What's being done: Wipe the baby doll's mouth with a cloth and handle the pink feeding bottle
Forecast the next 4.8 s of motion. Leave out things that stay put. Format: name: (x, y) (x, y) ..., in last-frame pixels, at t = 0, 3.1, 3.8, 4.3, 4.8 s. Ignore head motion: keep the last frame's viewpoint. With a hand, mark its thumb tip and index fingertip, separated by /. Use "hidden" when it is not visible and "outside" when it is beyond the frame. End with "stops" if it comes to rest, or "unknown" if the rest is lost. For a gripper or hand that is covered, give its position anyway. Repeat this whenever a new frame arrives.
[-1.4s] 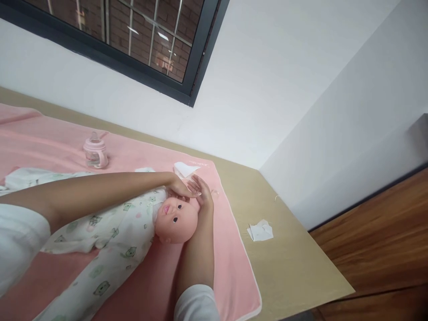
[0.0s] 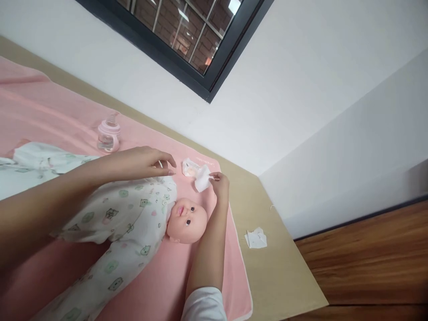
white wiping cloth: (202, 179) (174, 204) (175, 201) stops
left hand: (173, 171)/(173, 168) (170, 205)/(161, 206) (168, 200)/(161, 202) (172, 195)/(167, 203) (169, 193)/(169, 204)
right hand: (211, 179)/(208, 175) (203, 181)/(200, 178) stops

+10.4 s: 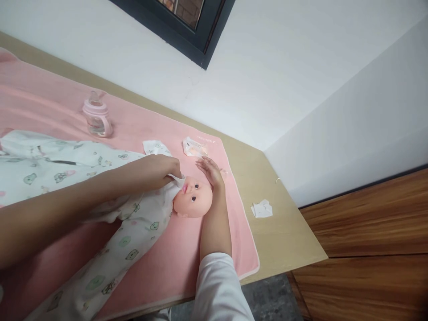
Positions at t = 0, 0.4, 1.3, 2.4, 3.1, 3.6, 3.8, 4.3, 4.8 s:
white wiping cloth: (177, 183) (177, 180) (180, 179) (180, 187) (182, 180) (175, 164) (172, 154) (198, 156) (212, 166)
left hand: (166, 177)/(172, 186) (170, 174)/(167, 183) (165, 173)/(176, 181) (172, 180)/(177, 192) (171, 168)/(186, 177) (172, 155)/(180, 160) (168, 151)/(179, 156) (103, 78)/(107, 72) (96, 113)/(89, 90)
right hand: (204, 159)/(203, 157) (204, 159)/(202, 157) (205, 159)/(201, 157) (204, 160)/(202, 157) (204, 160)/(202, 158) (203, 155)/(203, 138) (173, 158)/(171, 133) (204, 150)/(207, 141) (219, 156)/(223, 153)

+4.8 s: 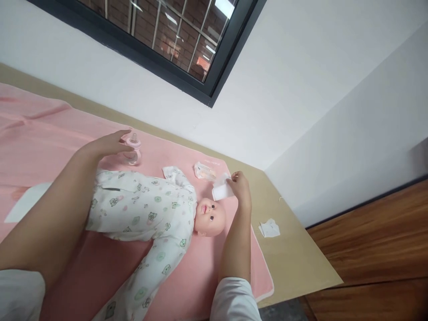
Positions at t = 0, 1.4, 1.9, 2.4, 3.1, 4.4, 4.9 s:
white wiping cloth: (222, 188) (206, 171) stops
pink feeding bottle: (132, 150) hidden (133, 147) (170, 159) (195, 176) (232, 192) (233, 191)
clear bottle cap: hidden (227, 191) (230, 193) (233, 191) (221, 168) (240, 184) (241, 185)
right hand: (228, 180)/(231, 177) (228, 189)/(237, 184) (229, 194)/(240, 191) (228, 188)/(234, 186) (217, 170)/(223, 157) (232, 188)/(241, 178) (233, 188)/(244, 179)

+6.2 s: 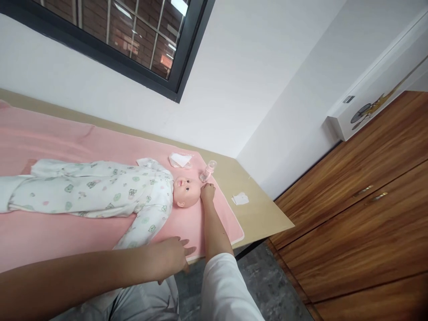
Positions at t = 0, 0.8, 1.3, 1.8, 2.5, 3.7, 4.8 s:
left hand: (157, 277)/(187, 272) (158, 278)/(190, 273) (160, 286)/(189, 275) unknown
right hand: (206, 186)/(205, 186) (206, 186)/(207, 184) (206, 186)/(207, 183) (206, 187)/(207, 183) (205, 187)/(207, 183) (205, 187)/(207, 184) (207, 163)/(216, 159)

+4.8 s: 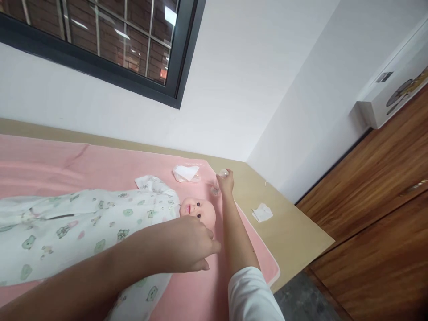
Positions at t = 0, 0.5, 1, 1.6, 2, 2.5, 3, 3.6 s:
pink feeding bottle: (217, 185) (195, 165) (183, 169) (168, 173) (167, 175) (166, 177) (165, 178) (163, 181)
clear bottle cap: (223, 174) (210, 155) (191, 161) (186, 169) (184, 171) (183, 174) (182, 176) (180, 179)
left hand: (205, 262)/(206, 254) (191, 171)/(187, 169) unknown
right hand: (218, 174)/(227, 168) (199, 157)/(209, 146) (178, 159)/(187, 151) (173, 170)/(178, 161) (172, 176)/(176, 166) (172, 178)/(175, 171) (171, 181)/(173, 174) (169, 184)/(171, 174)

